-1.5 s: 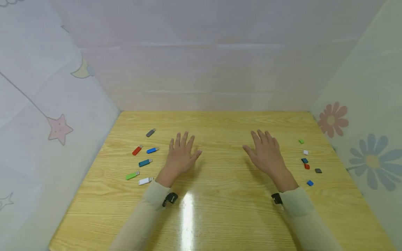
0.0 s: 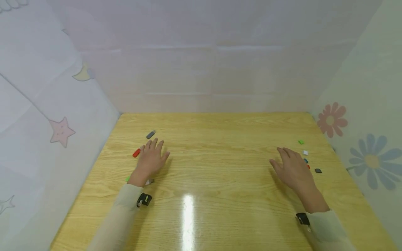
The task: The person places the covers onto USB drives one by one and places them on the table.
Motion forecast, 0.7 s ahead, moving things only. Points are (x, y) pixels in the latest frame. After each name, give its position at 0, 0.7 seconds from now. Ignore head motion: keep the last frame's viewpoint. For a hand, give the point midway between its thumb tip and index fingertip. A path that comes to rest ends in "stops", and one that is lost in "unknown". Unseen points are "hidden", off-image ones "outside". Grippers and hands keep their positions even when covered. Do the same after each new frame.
right hand: (279, 155) (292, 166)

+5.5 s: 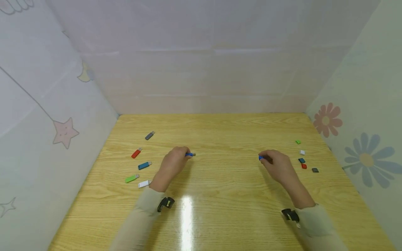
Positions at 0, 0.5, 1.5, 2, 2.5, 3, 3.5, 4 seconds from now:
blue USB drive: (189, 155) (197, 155) (206, 155) (210, 154) (213, 155) (216, 155) (218, 155) (219, 154)
blue USB cap: (261, 158) (253, 156) (241, 154) (235, 154) (230, 154) (227, 154) stops
left hand: (194, 158) (201, 158) (211, 157) (216, 158) (218, 158) (221, 158) (223, 158) (225, 158)
right hand: (265, 158) (257, 157) (244, 155) (239, 155) (233, 156) (230, 156) stops

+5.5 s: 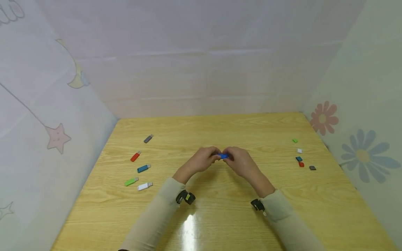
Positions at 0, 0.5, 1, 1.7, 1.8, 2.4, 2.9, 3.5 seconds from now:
right hand: (228, 158) (230, 158) (230, 158) (230, 159) (230, 159) (230, 158) (234, 152) unknown

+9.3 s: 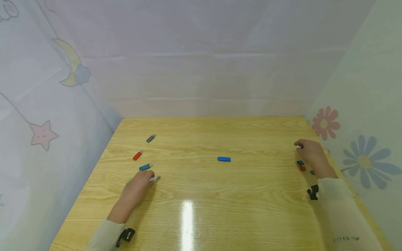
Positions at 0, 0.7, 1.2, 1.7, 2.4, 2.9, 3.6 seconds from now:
white USB drive: (153, 179) (165, 172) (173, 168) (182, 164) (194, 161) (200, 161) (207, 161)
white USB cap: (298, 146) (287, 146) (279, 148) (271, 150) (257, 152) (249, 152) (240, 155)
left hand: (157, 181) (170, 174) (178, 170) (188, 166) (199, 163) (205, 163) (212, 162)
right hand: (302, 146) (290, 146) (282, 149) (274, 150) (261, 153) (252, 153) (243, 156)

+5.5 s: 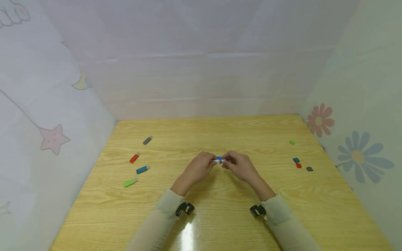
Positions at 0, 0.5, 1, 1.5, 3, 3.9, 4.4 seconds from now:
white USB drive: (216, 161) (218, 161) (219, 160) (219, 159) (220, 167) stops
white USB cap: (224, 160) (223, 160) (223, 160) (222, 159) (226, 167) stops

